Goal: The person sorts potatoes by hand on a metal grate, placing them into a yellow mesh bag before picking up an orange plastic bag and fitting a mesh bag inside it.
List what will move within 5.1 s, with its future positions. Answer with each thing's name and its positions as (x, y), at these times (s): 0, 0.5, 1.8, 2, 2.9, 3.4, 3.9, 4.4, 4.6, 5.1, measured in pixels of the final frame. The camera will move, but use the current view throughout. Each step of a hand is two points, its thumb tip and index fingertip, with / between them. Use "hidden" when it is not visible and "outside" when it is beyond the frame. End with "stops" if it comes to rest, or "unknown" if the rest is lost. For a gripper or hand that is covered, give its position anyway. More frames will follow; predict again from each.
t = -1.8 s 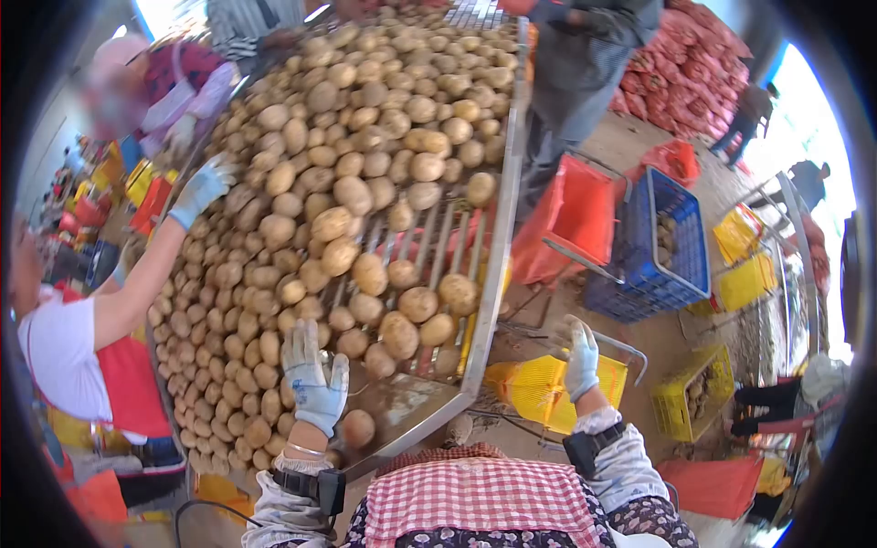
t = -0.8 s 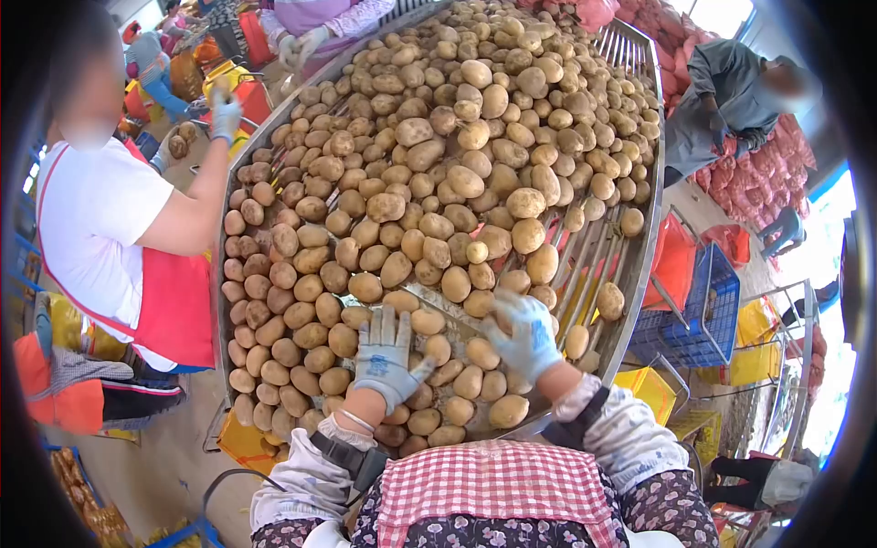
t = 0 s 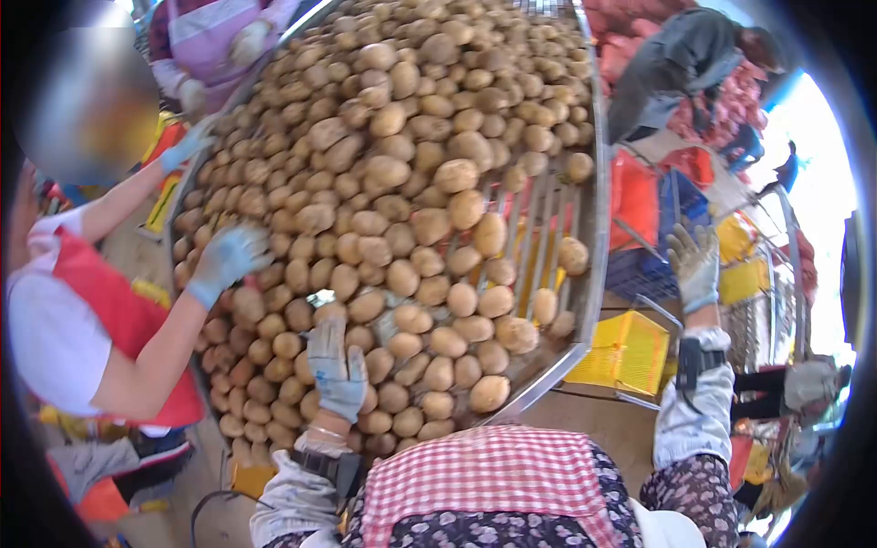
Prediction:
handful of potatoes: hidden hidden hidden hidden (388, 368) (424, 360) (539, 341) (660, 207) hidden hidden
left hand: (364, 350)/(343, 320) (314, 384)/(268, 358) (339, 420)/(313, 405) (304, 441)/(279, 432) (282, 397)/(247, 373) (321, 419)/(283, 387) (371, 412)/(332, 382) (367, 404)/(324, 383) (359, 398)/(316, 374) (366, 382)/(316, 368)
right hand: (711, 229)/(688, 223) (456, 379)/(452, 361) (331, 388)/(322, 371) (334, 393)/(324, 372) (408, 325)/(362, 344) (452, 320)/(401, 329) (575, 314)/(527, 316) (695, 213)/(669, 213) (592, 254)/(593, 224) (528, 311)/(526, 280)

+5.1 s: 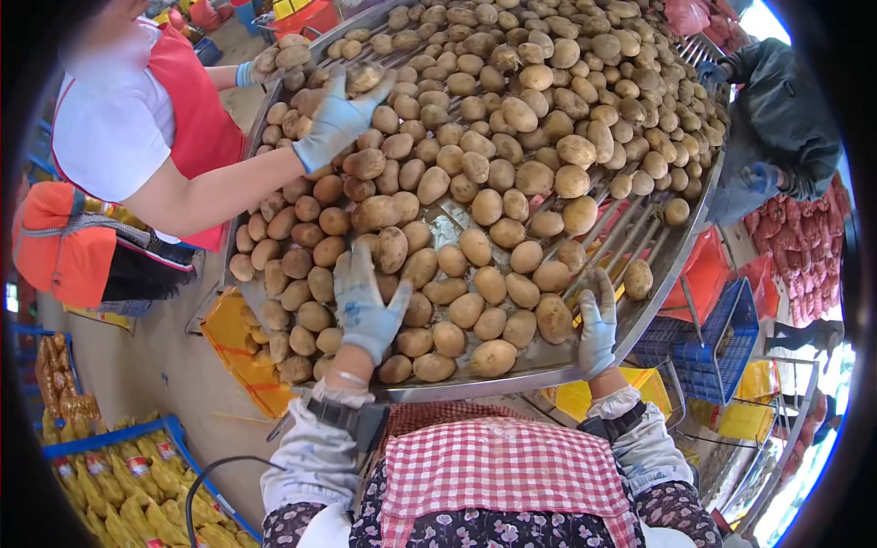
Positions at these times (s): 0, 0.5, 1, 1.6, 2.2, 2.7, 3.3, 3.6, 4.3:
oblong brown potato: hidden (463, 300) (439, 334) (553, 307) (568, 318) (581, 327) (500, 336) (493, 343) (580, 384)
rough round potato: (554, 318) (554, 318) (554, 318) (554, 318) (554, 318) (572, 274) (492, 285) (492, 285) (585, 337)
round brown potato: hidden hidden hidden hidden (341, 307) (372, 304) (419, 298) (448, 309) (575, 322)
left hand: (402, 279)/(365, 239) (476, 303)/(460, 258) (364, 284)/(371, 270) (396, 270)/(391, 229) (346, 301)/(344, 284) (384, 331)/(390, 285) (403, 289)/(440, 299) (424, 307)/(435, 292) (586, 356)/(574, 285)
right hand: (585, 296)/(594, 271) (474, 266)/(443, 259) (437, 290)/(397, 320) (565, 269)/(542, 269) (545, 286)/(556, 254) (605, 264)/(561, 274) (526, 269)/(462, 283) (522, 274)/(464, 278) (625, 332)/(575, 316)

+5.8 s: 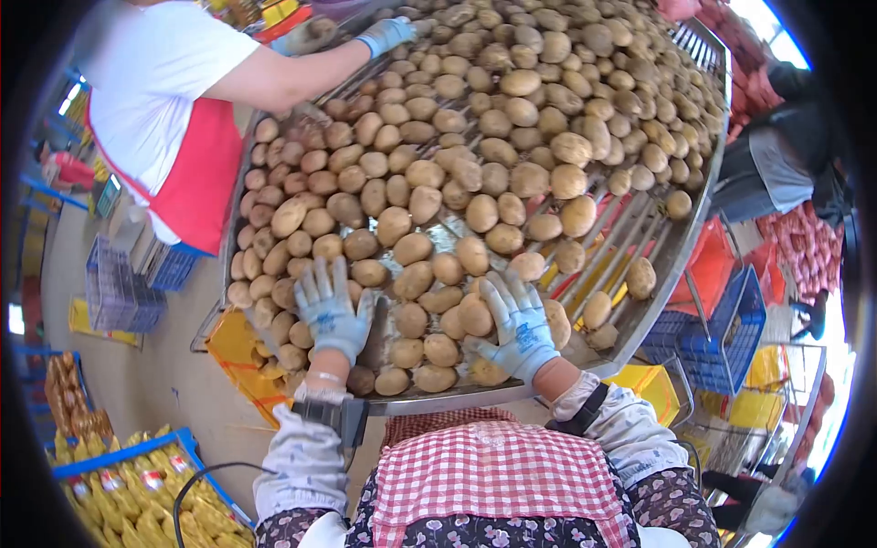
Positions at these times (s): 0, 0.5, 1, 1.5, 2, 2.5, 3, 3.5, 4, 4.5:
long tan potato: (289, 216) (289, 216) (292, 210) (455, 262) (510, 338) (548, 340) (655, 408) hidden hidden hidden
smooth yellow potato: (578, 215) (578, 215) (578, 215) (578, 215) (578, 215) (578, 215) (578, 215) (578, 215) (583, 224) (627, 223)
blemished tan potato: (640, 278) (640, 278) (640, 278) (640, 278) (640, 278) (640, 278) (640, 278) (631, 258) (587, 267) (604, 256)
round tan potato: hidden hidden hidden (569, 183) (569, 183) (569, 183) (569, 183) (569, 183) (569, 183) (557, 198)
left hand: (365, 295)/(338, 258) (355, 350)/(330, 311) (298, 215)/(280, 186) (363, 305)/(365, 263) (387, 313)/(389, 274) (383, 272)/(383, 230) (404, 337)/(405, 310) (509, 301)/(527, 266) (544, 218)/(548, 167) (547, 169)/(559, 178)
right hand: (473, 338)/(483, 283) (422, 372)/(401, 329) (444, 306)/(452, 267) (465, 246)/(449, 244) (488, 348)/(518, 307) (582, 319)/(541, 302) (678, 390)/(674, 382) (619, 258)/(628, 244) (592, 214)/(585, 211) (647, 230)/(614, 210)

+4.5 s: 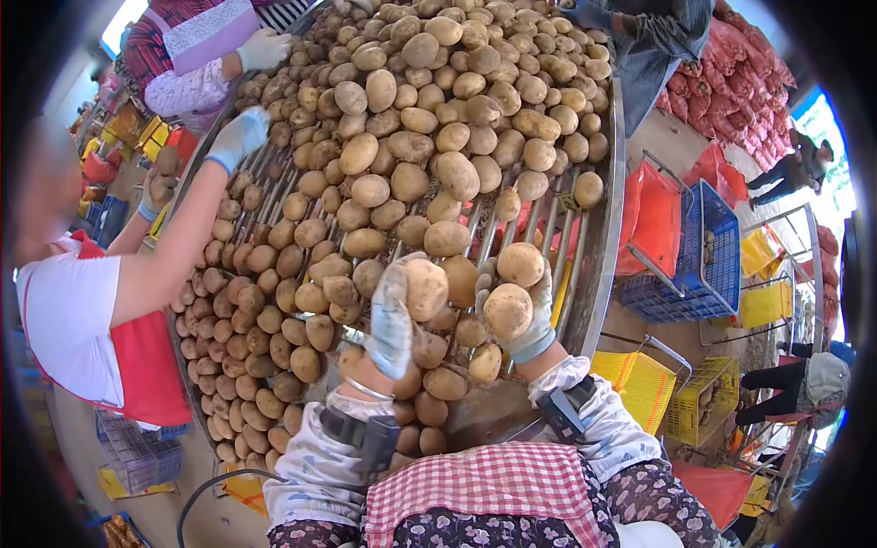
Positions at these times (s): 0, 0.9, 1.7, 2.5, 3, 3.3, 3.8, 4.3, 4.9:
smooth yellow potato: (521, 264) (643, 382) hidden hidden hidden hidden hidden hidden hidden
blemished tan potato: (508, 311) (606, 411) hidden hidden hidden hidden hidden hidden hidden
round tan potato: (423, 289) (627, 380) hidden hidden hidden hidden hidden hidden hidden
scuffed pale potato: (447, 238) (447, 238) (447, 238) (444, 251) (465, 282) (479, 303) (507, 379) (564, 396) (529, 385)
oval tan potato: hidden hidden hidden hidden (442, 264) (465, 252) (524, 323) (609, 354) (625, 343)
dusty brown potato: hidden hidden hidden hidden hidden (336, 231) (479, 348) (554, 358) (573, 340)
left hand: (396, 270)/(421, 261) (605, 397)/(644, 375) (373, 338)/(380, 306) (382, 361)/(377, 327) (371, 226)/(338, 210) (354, 233)/(330, 208) (457, 333)/(462, 314) (549, 415)/(545, 344) (550, 421)/(529, 347)
right hand: (548, 259)/(499, 261) (665, 386)/(637, 365) (666, 386)/(680, 370) (443, 267)/(449, 213) (430, 289)/(452, 248) (478, 254)/(471, 243) (557, 327)/(501, 320) (630, 371)/(585, 348) (644, 363)/(599, 329)

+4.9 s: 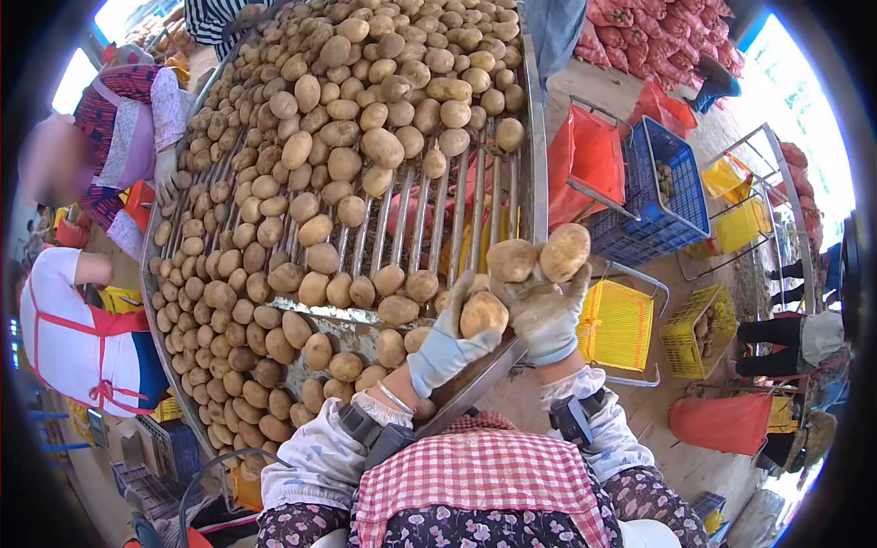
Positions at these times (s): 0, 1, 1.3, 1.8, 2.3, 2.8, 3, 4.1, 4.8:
scuffed pale potato: (484, 316) (510, 310) (493, 320) (699, 171) hidden hidden hidden hidden hidden
large oval potato: hidden hidden hidden hidden (368, 151) (370, 146) (343, 169) (283, 260) (286, 289)
left hand: (500, 336)/(469, 274) (320, 354)/(287, 325) (324, 346)/(280, 317) (322, 348)/(278, 321) (355, 367)/(343, 337) (339, 330)/(327, 296) (296, 288)/(274, 259) (262, 272)/(290, 249) (265, 278)/(281, 260)
right hand: (590, 267)/(536, 245) (548, 299)/(512, 276) (505, 303)/(483, 289) (686, 206)/(671, 198) (388, 326)/(381, 286) (374, 162)/(381, 125) (357, 161)/(349, 145) (386, 158)/(408, 125) (328, 190)/(332, 155)

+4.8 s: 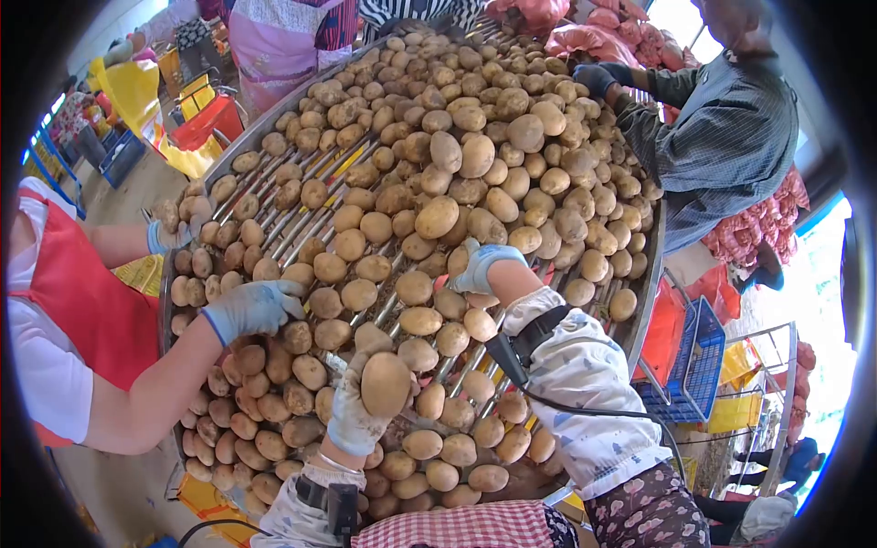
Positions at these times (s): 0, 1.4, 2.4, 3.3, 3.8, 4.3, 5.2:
large oval potato: (385, 385) (522, 473) hidden hidden hidden hidden hidden
oval yellow potato: hidden hidden hidden (529, 375) (533, 416) (520, 423) hidden
left hand: (354, 352)/(381, 340) (408, 452)/(401, 413) (439, 394)/(439, 363) (460, 258)/(456, 208) (443, 256)/(438, 222) (502, 424)/(506, 400) (457, 458)/(463, 436)
right hand: (457, 284)/(470, 241) (565, 439)/(544, 431) (514, 424)/(534, 383) (565, 348)/(529, 345) (558, 388)/(528, 382) (531, 410)/(525, 384) (502, 510)/(522, 467)

